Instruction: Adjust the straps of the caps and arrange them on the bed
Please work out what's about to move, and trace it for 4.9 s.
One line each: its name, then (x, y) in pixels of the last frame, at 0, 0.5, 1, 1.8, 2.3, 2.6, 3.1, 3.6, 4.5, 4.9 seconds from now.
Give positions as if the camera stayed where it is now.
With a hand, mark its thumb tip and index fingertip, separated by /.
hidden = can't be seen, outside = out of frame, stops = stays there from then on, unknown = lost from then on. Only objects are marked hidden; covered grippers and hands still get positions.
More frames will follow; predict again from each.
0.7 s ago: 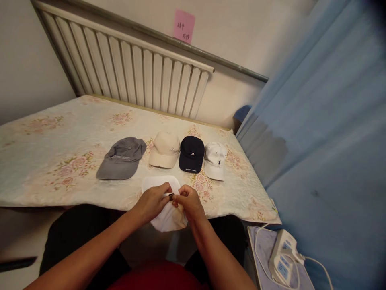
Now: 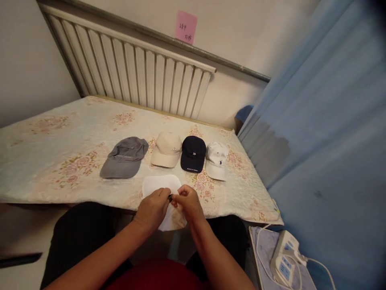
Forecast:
left hand: (166, 198)/(168, 200) (168, 200)/(169, 200) (165, 195)/(168, 189) (157, 187)/(159, 181) (160, 191)/(161, 183) (161, 191)/(163, 183) (166, 194)/(167, 187) (165, 194)/(169, 189) (163, 194)/(169, 187) (168, 195)/(171, 191)
right hand: (173, 197)/(179, 195) (175, 193)/(180, 193) (178, 188)/(182, 188) (176, 185)/(177, 191) (175, 186)/(177, 193) (174, 187)/(175, 193) (171, 189)/(170, 194) (172, 189)/(171, 190) (168, 199)/(169, 195) (168, 200)/(169, 196)

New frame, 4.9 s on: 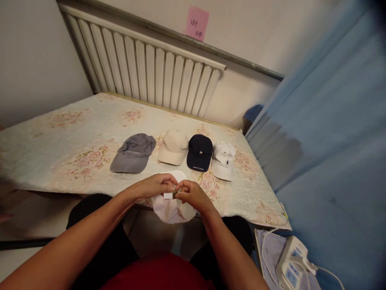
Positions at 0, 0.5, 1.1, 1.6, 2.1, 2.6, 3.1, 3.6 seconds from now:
white cap with black CK logo: (174, 200) (172, 199) (173, 197) (171, 199) (171, 199) (171, 200) (167, 203) (176, 180)
left hand: (175, 191)/(178, 188) (172, 197)/(175, 188) (169, 197)/(173, 189) (169, 200)/(172, 192) (170, 201)/(168, 202) (174, 201)/(175, 200) (178, 190)/(178, 186) (155, 170)/(152, 162)
right hand: (175, 196)/(176, 192) (189, 199)/(185, 191) (192, 192)/(190, 187) (191, 194)/(189, 189) (189, 202)/(185, 195) (181, 207)/(179, 204) (169, 199)/(171, 203) (196, 167)/(197, 168)

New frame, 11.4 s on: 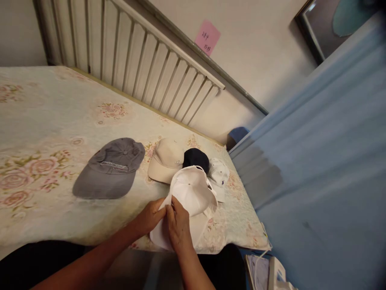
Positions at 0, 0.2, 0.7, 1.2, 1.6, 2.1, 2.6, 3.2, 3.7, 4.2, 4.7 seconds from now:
white cap with black CK logo: (187, 204) (188, 204) (188, 210) (187, 209) (182, 204) (181, 207) (181, 209) (181, 210) (182, 209) (182, 210) (180, 216)
right hand: (171, 206)/(167, 196) (171, 208)/(174, 193) (177, 196)/(170, 190) (176, 198)/(172, 189) (172, 212)/(167, 203) (182, 212)/(179, 202) (191, 204)/(189, 197) (183, 202)/(182, 195) (176, 205)/(172, 203) (174, 202)/(168, 200) (193, 184)/(190, 180)

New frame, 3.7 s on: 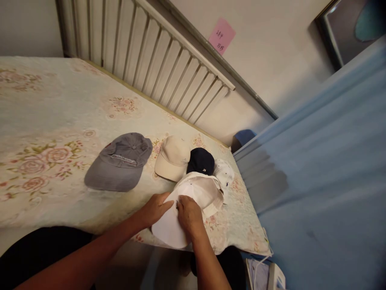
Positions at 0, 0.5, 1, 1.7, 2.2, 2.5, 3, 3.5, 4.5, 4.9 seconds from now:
white cap with black CK logo: (187, 207) (188, 208) (185, 213) (185, 213) (186, 214) (185, 214) (185, 214) (185, 212) (186, 197) (188, 198)
left hand: (174, 201)/(176, 204) (174, 202)/(177, 203) (174, 205)/(177, 207) (174, 205)/(178, 207) (173, 205)/(177, 207) (173, 206)/(177, 209) (174, 207)/(176, 210) (173, 205)/(175, 209) (171, 196)/(174, 195) (172, 197)/(175, 198)
right hand: (181, 203)/(177, 200) (180, 199)/(174, 197) (199, 183)/(196, 179) (204, 185)/(201, 181) (203, 182)/(200, 179) (195, 187)/(192, 183) (197, 183)/(196, 181) (187, 190)/(186, 190) (159, 228)/(169, 203) (161, 231)/(167, 204)

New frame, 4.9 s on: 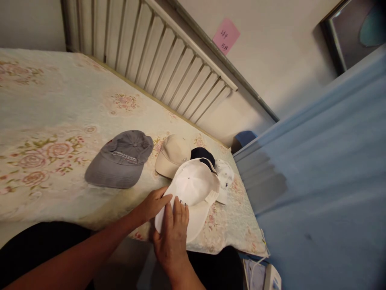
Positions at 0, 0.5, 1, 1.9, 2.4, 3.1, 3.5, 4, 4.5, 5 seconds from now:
white cap with black CK logo: (188, 197) (193, 200) (207, 194) (179, 200) (181, 205) (212, 210) (219, 204) (216, 205) stops
left hand: (172, 195)/(175, 196) (177, 201)/(176, 208) (166, 183)/(170, 192) (160, 176)/(169, 175) (163, 185)/(172, 183) (199, 214)/(198, 210) (210, 204)/(208, 197) (207, 204)/(205, 199) (207, 208)/(207, 201) (205, 214)/(203, 197)
right hand: (160, 229)/(167, 203) (174, 232)/(181, 204) (230, 214)/(235, 201) (195, 218)/(195, 207) (199, 226)/(197, 213) (225, 233)/(221, 221) (227, 222)/(226, 215) (225, 221)/(223, 213) (227, 221)/(226, 213) (227, 221)/(226, 213)

